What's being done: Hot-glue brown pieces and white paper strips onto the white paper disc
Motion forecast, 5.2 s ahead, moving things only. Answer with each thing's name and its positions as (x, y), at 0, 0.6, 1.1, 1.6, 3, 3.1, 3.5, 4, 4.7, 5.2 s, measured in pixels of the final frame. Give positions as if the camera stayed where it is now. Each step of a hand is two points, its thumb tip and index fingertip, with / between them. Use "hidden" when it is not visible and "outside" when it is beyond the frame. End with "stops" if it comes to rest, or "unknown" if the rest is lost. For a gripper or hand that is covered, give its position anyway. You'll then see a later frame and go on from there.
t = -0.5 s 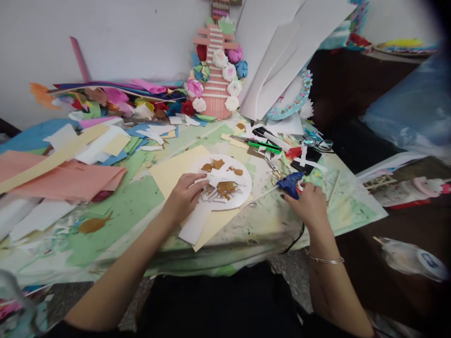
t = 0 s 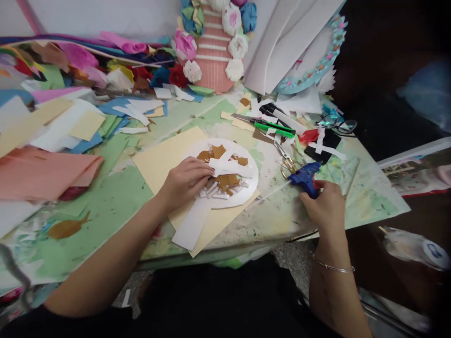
blue hot glue gun: (305, 177) (292, 189) (246, 201) (244, 198) (262, 202) (263, 201) (264, 201) (268, 202) (267, 202) (271, 193)
left hand: (219, 174)/(227, 173) (217, 173)/(222, 173) (219, 174)/(224, 174) (219, 174)/(224, 175) (222, 185)/(228, 184) (222, 188)/(228, 187) (221, 191)/(229, 188) (221, 191)/(228, 188) (223, 196)/(228, 186) (223, 197)/(230, 186)
right hand: (315, 190)/(323, 180) (302, 204)/(298, 197) (252, 209)/(252, 209) (248, 206)/(253, 210) (260, 211)/(258, 208) (261, 211)/(258, 208) (263, 211)/(260, 208) (264, 212)/(262, 211) (267, 212)/(264, 208) (283, 203)/(280, 193)

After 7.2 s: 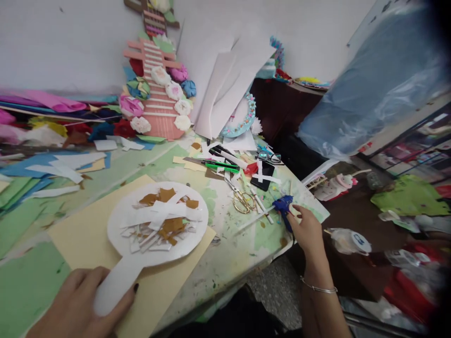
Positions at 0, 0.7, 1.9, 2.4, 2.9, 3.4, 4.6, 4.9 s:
white paper disc with handle: hidden (93, 191) (146, 227) stops
white paper strip: (260, 171) (260, 170) (184, 223) (186, 245) (203, 238) (208, 230) (167, 267) (152, 256)
right hand: (299, 210)/(301, 203) (267, 168)/(268, 165) (210, 207)/(206, 202) (203, 230)/(203, 230) (220, 237)/(221, 230) (226, 236)/(222, 221) (185, 276)/(180, 263) (174, 276)/(170, 252)

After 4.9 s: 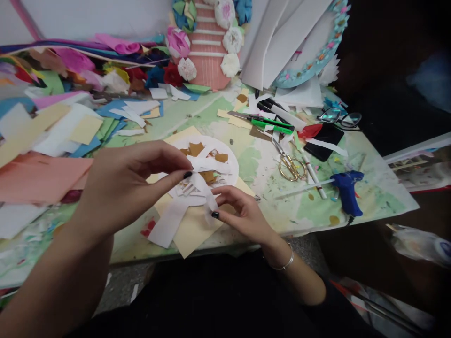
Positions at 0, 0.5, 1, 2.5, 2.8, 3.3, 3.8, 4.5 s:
white paper strip: (205, 192) (211, 185) (215, 187) (187, 194) (194, 198) (206, 200) (213, 198) (211, 198)
left hand: (194, 167)/(197, 165) (203, 164)/(207, 162) (206, 164)/(206, 161) (158, 176)/(168, 177) (163, 180)/(173, 185) (169, 211)/(188, 221) (213, 193)/(218, 197) (207, 199)/(212, 204)
right hand: (223, 213)/(219, 193) (234, 195)/(232, 195) (244, 199)/(240, 193) (233, 201)/(230, 202) (239, 202)/(235, 198) (250, 196)/(240, 197) (240, 196)/(227, 194) (232, 185)/(223, 193)

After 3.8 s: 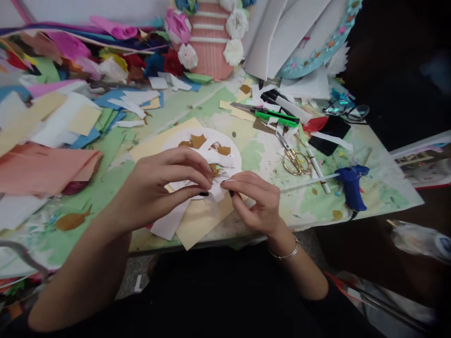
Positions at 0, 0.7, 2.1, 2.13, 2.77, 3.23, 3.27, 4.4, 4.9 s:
blue hot glue gun: (351, 180) (351, 180) (351, 180) (351, 180) (351, 180) (351, 180) (351, 180) (349, 178) (396, 183)
white paper strip: (218, 190) (215, 189) (194, 178) (194, 178) (189, 183) (191, 183) (191, 183) (204, 218) (209, 208)
left hand: (217, 185)/(222, 188) (212, 191)/(217, 196) (188, 157)/(185, 152) (188, 156)/(184, 151) (177, 161)/(174, 153) (174, 163)/(171, 155) (174, 163)/(171, 156) (208, 194)/(209, 194) (204, 189)/(205, 191)
right hand: (245, 188)/(231, 186) (237, 176)/(227, 185) (219, 198)/(225, 186) (219, 199)/(225, 186) (219, 197)/(224, 192) (225, 198)/(227, 196) (225, 197)/(226, 196) (352, 190)/(367, 185) (374, 195)/(378, 203)

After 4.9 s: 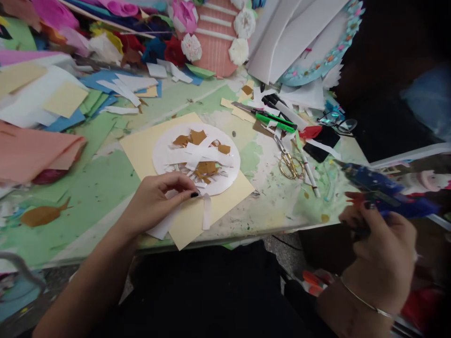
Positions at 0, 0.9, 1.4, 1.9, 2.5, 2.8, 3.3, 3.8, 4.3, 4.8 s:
blue hot glue gun: (382, 191) (242, 193) (246, 197) (274, 195) (259, 187) (245, 182) (230, 183) (229, 180) (223, 183) (221, 185)
white paper strip: (206, 207) (207, 207) (209, 207) (217, 184) (211, 170) (211, 166) (209, 161) (208, 160) (203, 157) (200, 155)
left hand: (202, 187)/(203, 189) (196, 192)/(197, 195) (197, 191)/(197, 194) (214, 164)/(215, 163) (206, 144)/(207, 144) (207, 142)/(208, 141) (207, 141)/(208, 140) (205, 140)/(206, 138) (207, 135)/(205, 131) (208, 136)/(208, 138)
right hand: (363, 201)/(365, 208) (250, 202)/(254, 207) (253, 207)/(255, 209) (265, 206)/(267, 197) (245, 200)/(246, 191) (238, 198)/(239, 183) (233, 196)/(233, 183) (233, 194)/(232, 180) (231, 197)/(230, 187) (230, 201)/(229, 187)

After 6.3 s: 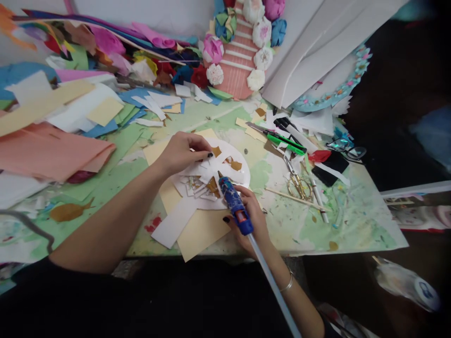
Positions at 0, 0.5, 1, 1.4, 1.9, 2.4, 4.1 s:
blue hot glue gun: (235, 204) (253, 153) (239, 157) (239, 159) (237, 155) (239, 153) (265, 147)
left hand: (221, 152)/(221, 151) (217, 154)/(215, 157) (215, 154)/(215, 157) (215, 154)/(215, 157) (216, 155)/(215, 157) (217, 153)/(216, 156) (233, 186)/(229, 159)
right hand: (239, 214)/(239, 204) (254, 160)/(251, 158) (241, 164)/(242, 165) (241, 166)/(241, 161) (240, 162)/(242, 160) (242, 159)/(242, 157) (263, 152)/(258, 158)

